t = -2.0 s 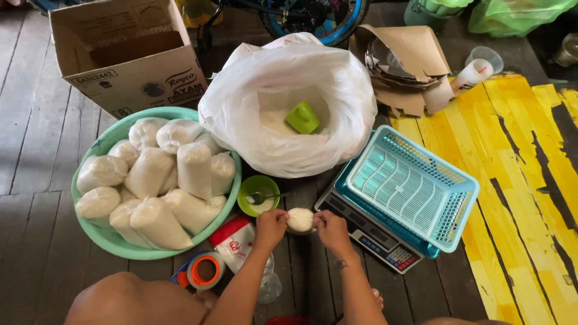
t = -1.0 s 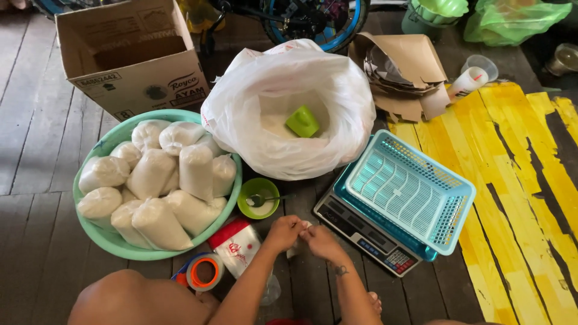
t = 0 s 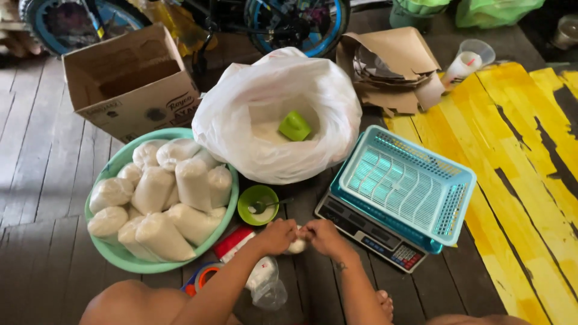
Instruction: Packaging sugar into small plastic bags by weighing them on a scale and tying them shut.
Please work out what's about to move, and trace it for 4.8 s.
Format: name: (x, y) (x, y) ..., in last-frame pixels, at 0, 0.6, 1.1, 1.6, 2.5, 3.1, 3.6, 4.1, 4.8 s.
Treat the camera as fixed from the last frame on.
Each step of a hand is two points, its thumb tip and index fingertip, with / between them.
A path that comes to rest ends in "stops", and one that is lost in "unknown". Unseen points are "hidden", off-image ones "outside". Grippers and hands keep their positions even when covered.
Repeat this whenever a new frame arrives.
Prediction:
small plastic bag of sugar: (297, 242) (301, 246) (301, 240) (293, 232) (301, 228) (300, 230) stops
left hand: (294, 231)/(294, 237) (303, 232)/(303, 236) (304, 252)/(297, 248) (289, 225)/(292, 216) (298, 220)/(296, 221) (298, 224)/(297, 225) (287, 222)/(290, 223) (293, 230)/(296, 229) (288, 229)/(287, 232)
right hand: (303, 234)/(302, 236) (306, 240)/(309, 241) (309, 245)/(308, 242) (296, 233)/(298, 234) (303, 230)/(307, 236) (303, 236)/(304, 238) (310, 242)/(309, 247) (309, 244)/(308, 245) (305, 244)/(304, 245)

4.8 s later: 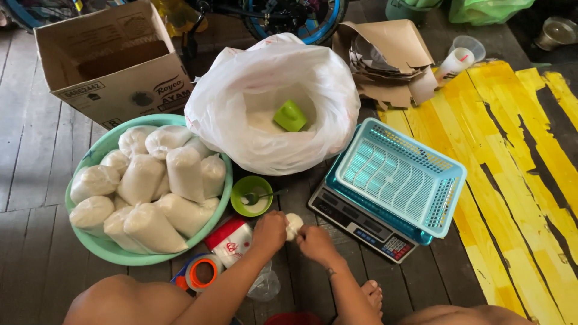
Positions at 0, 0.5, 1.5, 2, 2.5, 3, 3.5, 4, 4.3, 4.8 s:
left hand: (283, 222)/(282, 226) (293, 218)/(291, 226) (300, 221)/(300, 225) (297, 225)/(299, 227) (294, 219)/(297, 217) (297, 226)/(300, 220) (300, 222)/(299, 224) (293, 220)/(294, 225) (295, 219)/(297, 224) (295, 219)/(300, 218)
right hand: (300, 237)/(299, 238) (296, 238)/(296, 240) (301, 226)/(299, 220) (301, 225)/(303, 223) (303, 223)/(302, 224) (302, 222)/(302, 223) (303, 223)/(305, 223) (298, 228)/(300, 224) (302, 226)/(299, 225) (305, 221)/(306, 223)

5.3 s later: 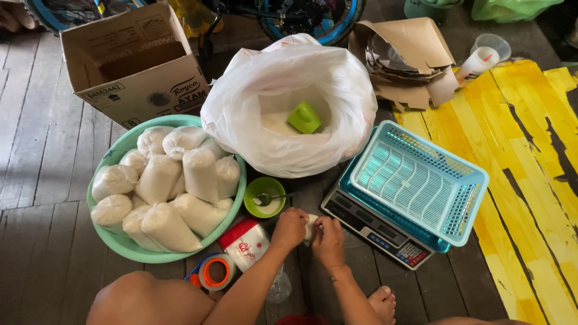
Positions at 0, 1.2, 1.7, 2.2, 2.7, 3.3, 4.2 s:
small plastic bag of sugar: (311, 227) (314, 224) (316, 223) (314, 226) (313, 225) (324, 207) (364, 217)
left hand: (302, 219)/(307, 222) (309, 227)/(312, 224) (312, 228)/(314, 224) (310, 222)/(312, 221) (306, 219)/(305, 220) (303, 194)/(307, 184) (371, 252)/(348, 182)
right hand: (320, 230)/(316, 225) (314, 225)/(323, 222) (317, 223)/(322, 220) (322, 225)/(319, 227) (322, 229)/(322, 232) (313, 211)/(334, 192) (408, 190)/(373, 182)

